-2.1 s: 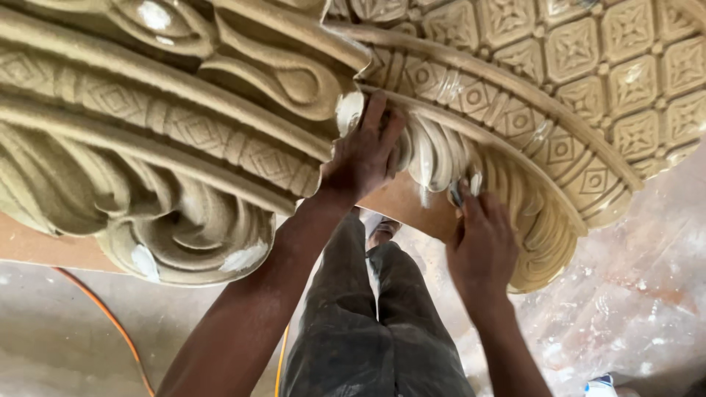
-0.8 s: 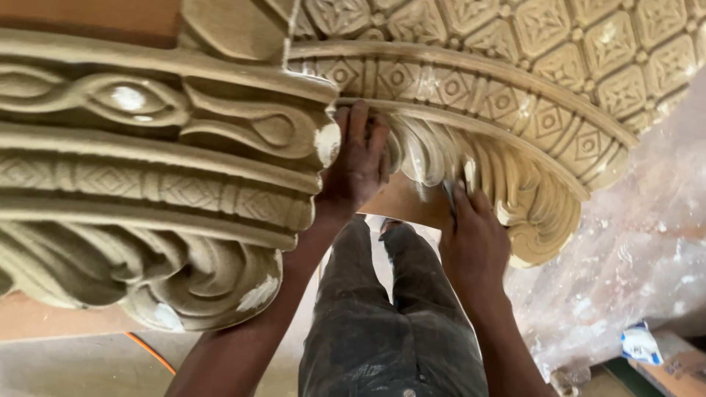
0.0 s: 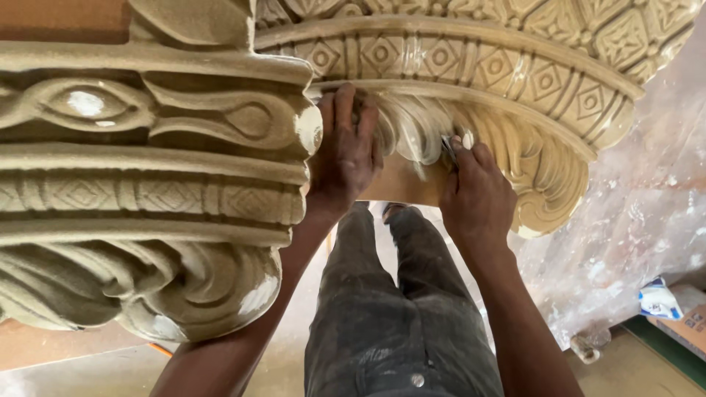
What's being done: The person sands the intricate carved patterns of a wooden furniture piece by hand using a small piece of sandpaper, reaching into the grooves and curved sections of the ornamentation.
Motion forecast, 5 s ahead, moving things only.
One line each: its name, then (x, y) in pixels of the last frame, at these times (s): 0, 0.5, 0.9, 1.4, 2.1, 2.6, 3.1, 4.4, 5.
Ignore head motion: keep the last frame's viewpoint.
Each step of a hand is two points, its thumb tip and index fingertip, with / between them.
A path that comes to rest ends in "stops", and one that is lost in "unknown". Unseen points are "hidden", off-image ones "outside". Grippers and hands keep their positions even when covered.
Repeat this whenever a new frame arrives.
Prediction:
small folded grey sandpaper piece: (449, 149) (447, 178) (447, 171) (440, 136) (434, 139) (433, 165) (481, 193) (453, 174) (448, 154)
left hand: (370, 148)/(367, 108) (370, 145)/(365, 104) (367, 137)/(366, 100) (372, 142)/(367, 103) (373, 127)/(366, 97) (374, 137)/(366, 97) (375, 140)/(366, 99) (371, 143)/(366, 104) (370, 145)/(367, 106)
right hand: (458, 172)/(453, 145) (464, 196)/(462, 160) (468, 191)/(461, 157) (448, 162)/(446, 138) (437, 160)/(448, 129) (439, 181)/(438, 148) (484, 220)/(484, 183) (462, 209)/(458, 165) (453, 180)/(453, 136)

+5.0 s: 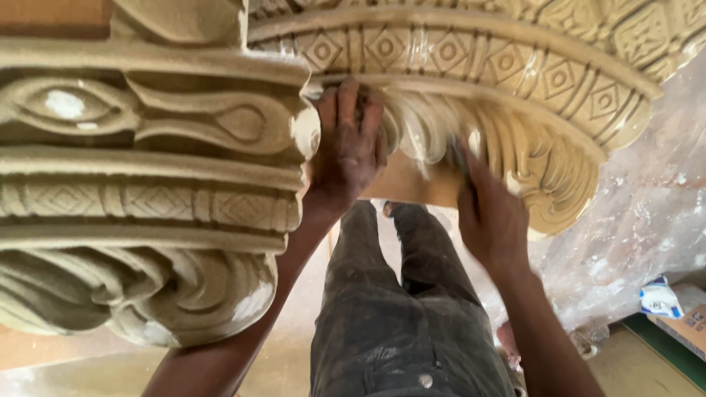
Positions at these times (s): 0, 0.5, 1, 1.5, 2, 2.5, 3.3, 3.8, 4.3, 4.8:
small folded grey sandpaper piece: (458, 153) (445, 129) (453, 126) (460, 148) (461, 150) (441, 107) (474, 114) (463, 135) (474, 162) (472, 166)
left hand: (377, 140)/(375, 100) (374, 138)/(373, 94) (379, 146)/(375, 100) (373, 140)/(392, 94) (386, 129)/(398, 90) (386, 131)/(396, 92) (388, 141)/(396, 93) (390, 130)/(392, 89) (390, 135)/(396, 96) (383, 134)/(391, 93)
right hand: (462, 181)/(464, 135) (457, 171)/(450, 123) (472, 161)/(461, 124) (471, 167)/(463, 135) (485, 169)/(467, 145) (470, 141)/(458, 112) (485, 140)/(484, 111) (479, 166)/(470, 129) (483, 195)/(486, 155) (473, 216)/(482, 170)

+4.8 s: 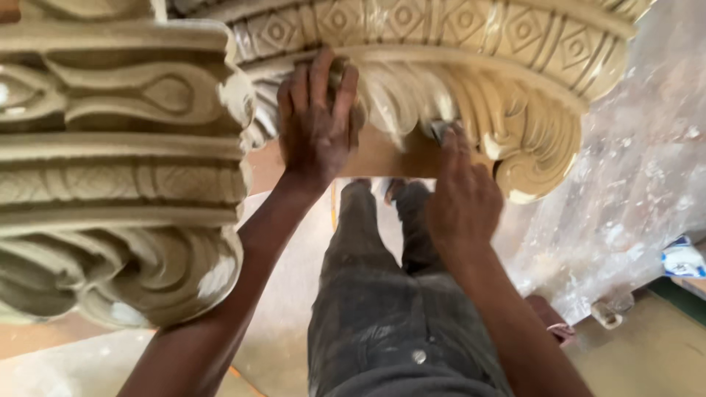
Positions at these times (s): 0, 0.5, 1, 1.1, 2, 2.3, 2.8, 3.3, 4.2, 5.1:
small folded grey sandpaper piece: (443, 130) (441, 122) (440, 119) (450, 146) (429, 116) (427, 111) (436, 134) (420, 90) (435, 128) (451, 134)
right hand: (452, 182)/(453, 133) (450, 158)/(447, 117) (451, 144)/(445, 108) (461, 170)/(450, 133) (449, 145)/(437, 109) (446, 146)/(435, 102) (450, 163)/(439, 121) (441, 141)/(431, 90) (453, 162)/(441, 118) (469, 168)/(456, 124)

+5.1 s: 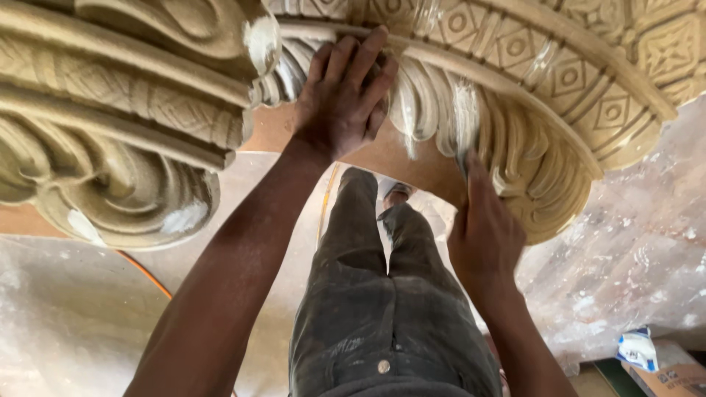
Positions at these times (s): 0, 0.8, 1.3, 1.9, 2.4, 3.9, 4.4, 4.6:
small folded grey sandpaper piece: (464, 162) (468, 155) (463, 163) (468, 100) (489, 139) (480, 178) (480, 148) (472, 163)
right hand: (469, 201)/(473, 154) (483, 191)/(476, 140) (490, 188)/(465, 154) (480, 155)/(478, 110) (492, 157)/(486, 112) (478, 202)/(478, 162) (475, 195)/(489, 150) (465, 208)/(475, 160)

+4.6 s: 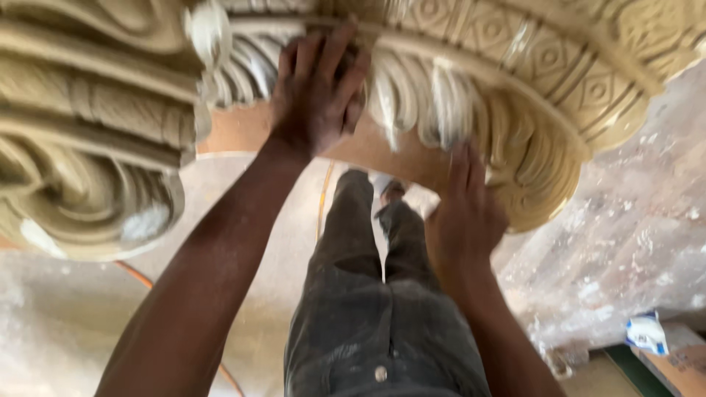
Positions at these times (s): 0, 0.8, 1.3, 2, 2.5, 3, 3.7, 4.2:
small folded grey sandpaper piece: (458, 149) (480, 149) (489, 174) (447, 183) (455, 164) (461, 129) (464, 158) (454, 84)
right hand: (453, 196)/(460, 145) (490, 172)/(490, 135) (491, 184)/(493, 147) (458, 215)/(454, 164) (469, 203)/(464, 157) (450, 186)/(467, 137) (466, 202)/(470, 163) (465, 125)/(461, 79)

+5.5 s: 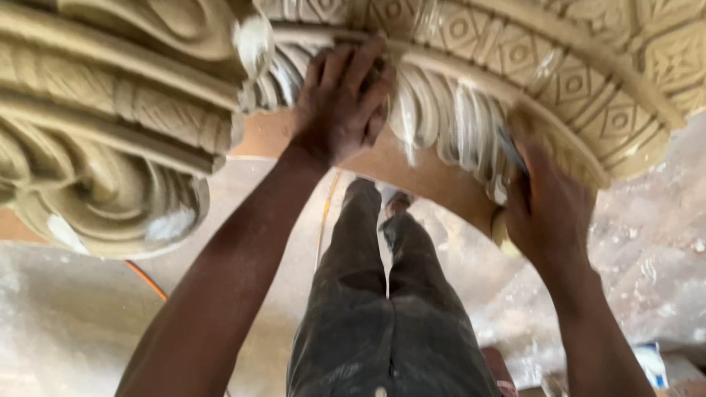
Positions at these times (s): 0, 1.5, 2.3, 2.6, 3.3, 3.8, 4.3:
small folded grey sandpaper piece: (511, 151) (493, 163) (490, 178) (500, 149) (501, 168) (492, 144) (498, 127)
right hand: (513, 169)/(508, 131) (498, 205)/(504, 167) (499, 206)/(507, 169) (520, 187)/(519, 148) (517, 187)/(502, 146) (520, 183)/(500, 140) (511, 169)/(500, 141)

